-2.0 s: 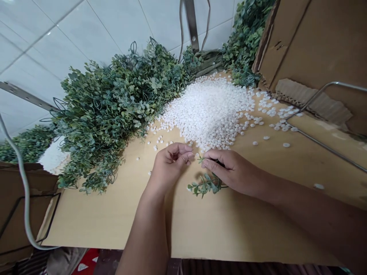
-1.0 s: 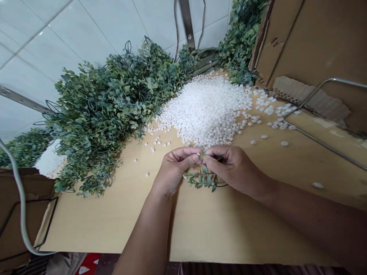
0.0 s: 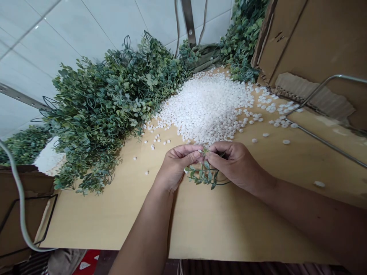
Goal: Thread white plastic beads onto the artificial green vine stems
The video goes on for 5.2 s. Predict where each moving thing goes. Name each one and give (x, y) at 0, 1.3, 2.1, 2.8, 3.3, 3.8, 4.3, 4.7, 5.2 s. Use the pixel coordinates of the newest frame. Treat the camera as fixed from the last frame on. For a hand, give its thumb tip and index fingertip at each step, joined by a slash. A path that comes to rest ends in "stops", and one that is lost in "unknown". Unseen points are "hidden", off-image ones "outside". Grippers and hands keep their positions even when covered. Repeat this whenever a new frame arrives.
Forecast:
green artificial vine sprig: (205, 173) (205, 175) (221, 170) (220, 199) (229, 177) (228, 165) (230, 155) (214, 160) (220, 176)
white plastic bead: hidden hidden hidden hidden hidden hidden hidden (179, 139) (189, 139)
left hand: (204, 153)/(202, 149) (210, 158)/(207, 155) (200, 165)/(198, 164) (191, 169)/(187, 158) (186, 161)/(166, 146) (191, 137)/(187, 133) (199, 147)/(199, 147) (181, 138)/(179, 137) (189, 139)/(187, 137)
right hand: (207, 156)/(209, 165) (207, 158)/(215, 168) (221, 135)/(220, 163) (199, 166)/(202, 174) (210, 141)/(214, 150) (212, 132)/(216, 140) (219, 119)/(221, 127) (191, 128)/(196, 135) (195, 146)/(198, 150)

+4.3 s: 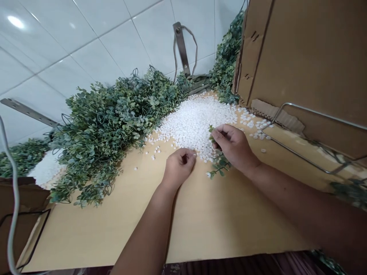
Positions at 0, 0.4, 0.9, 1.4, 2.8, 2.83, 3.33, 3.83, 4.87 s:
green artificial vine sprig: (219, 161) (207, 165) (212, 179) (214, 178) (210, 177) (210, 177) (208, 178) (211, 161) hidden
white plastic bead: hidden (177, 148) (186, 149) (189, 150) (190, 151) (190, 151) (190, 151) hidden hidden
left hand: (194, 156)/(195, 156) (179, 148)/(178, 147) (186, 148)/(185, 147) (192, 151)/(191, 149) (192, 151)/(191, 149) (192, 151)/(191, 149) (194, 151)/(191, 149) (192, 148)/(192, 146) (202, 156)/(206, 156)
right hand: (209, 132)/(212, 139) (188, 139)/(192, 145) (191, 154)/(193, 158) (194, 153)/(194, 159) (194, 152)/(196, 159) (194, 152)/(196, 159) (194, 153)/(195, 159) (198, 139)/(200, 143) unknown

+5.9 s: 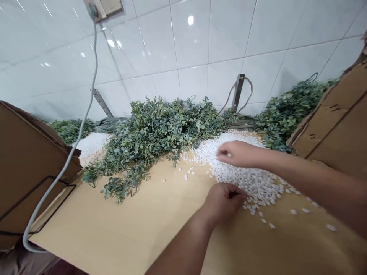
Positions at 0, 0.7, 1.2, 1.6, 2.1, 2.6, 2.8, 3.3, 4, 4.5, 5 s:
green artificial vine sprig: hidden (200, 118) (237, 171) (236, 197) (256, 181) (251, 179) (270, 168) (255, 175) (268, 215) (279, 220) (276, 231)
green artificial vine sprig: hidden hidden (209, 163) (211, 200) (188, 168) stops
white plastic bead: hidden hidden hidden (251, 240) (251, 240) (251, 240) (251, 240) (251, 240) (251, 240) (249, 239) (237, 195)
left hand: (244, 197)/(248, 196) (241, 189)/(243, 190) (223, 172)/(224, 169) (208, 162)/(209, 161) (227, 182)/(242, 175) (235, 174)/(232, 183) (182, 149)/(193, 154) (254, 190)/(242, 178) (265, 213)/(258, 215) (244, 241)/(246, 241) (245, 198)/(236, 194)
right hand: (210, 153)/(210, 150) (202, 110)/(206, 115) (253, 178)/(257, 179) (257, 194)/(251, 189) (277, 184)/(270, 173) (278, 193)/(269, 191) (287, 183)/(285, 182) (267, 191)/(273, 189) (252, 190)/(248, 191) (262, 186)/(255, 195) (255, 202)/(245, 208)

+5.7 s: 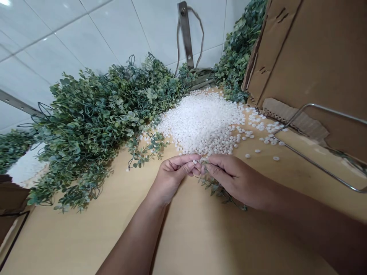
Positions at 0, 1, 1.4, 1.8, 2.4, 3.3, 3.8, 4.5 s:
green artificial vine sprig: (220, 188) (217, 192) (216, 192) (215, 192) (215, 191) (215, 191) (213, 192) (214, 182)
white plastic bead: (194, 162) (197, 164) (198, 164) (199, 165) (199, 165) (200, 167) (200, 168) hidden
left hand: (199, 163)/(200, 158) (200, 167)/(202, 160) (202, 166)/(202, 162) (202, 168)/(201, 162) (203, 168)/(202, 162) (204, 168)/(203, 164) (208, 170)/(204, 167) (206, 166)/(201, 165)
right hand: (206, 167)/(215, 180) (204, 170)/(206, 182) (204, 170)/(206, 182) (204, 170)/(213, 182) (204, 170)/(211, 181) (205, 169)/(210, 181) (203, 169)/(209, 180) (206, 160)/(207, 168)

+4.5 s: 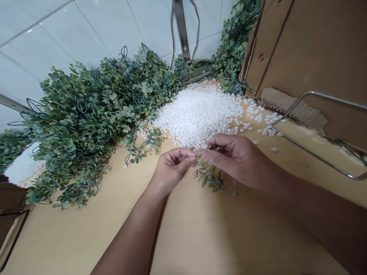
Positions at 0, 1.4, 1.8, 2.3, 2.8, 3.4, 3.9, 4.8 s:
green artificial vine sprig: (211, 174) (215, 179) (210, 183) (207, 182) (210, 182) (211, 183) (212, 184) (213, 188)
left hand: (203, 159)/(198, 158) (175, 155)/(178, 151) (181, 151)/(182, 151) (200, 158)/(198, 151) (202, 158)/(200, 153) (205, 160)/(201, 155) (205, 159)/(203, 155) (207, 161)/(202, 158)
right hand: (203, 153)/(204, 161) (202, 153)/(205, 167) (204, 156)/(206, 172) (203, 161)/(215, 172) (204, 161)/(218, 171) (207, 161)/(221, 169) stops

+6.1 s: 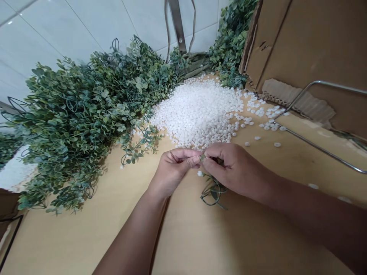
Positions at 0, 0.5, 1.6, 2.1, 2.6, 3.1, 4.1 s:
green artificial vine sprig: (213, 186) (213, 158) (192, 157) (266, 199) (221, 175) (203, 172) (202, 169)
left hand: (206, 158)/(203, 156) (206, 152)/(205, 148) (205, 153)/(206, 161) (184, 152)/(188, 147) (184, 142)/(187, 149) (197, 149)/(193, 145) (198, 150)/(193, 145)
right hand: (205, 159)/(220, 170) (210, 138)/(211, 153) (209, 137)/(211, 151) (206, 165)/(216, 175) (202, 150)/(212, 158) (201, 154)/(210, 165) (201, 151)/(206, 164)

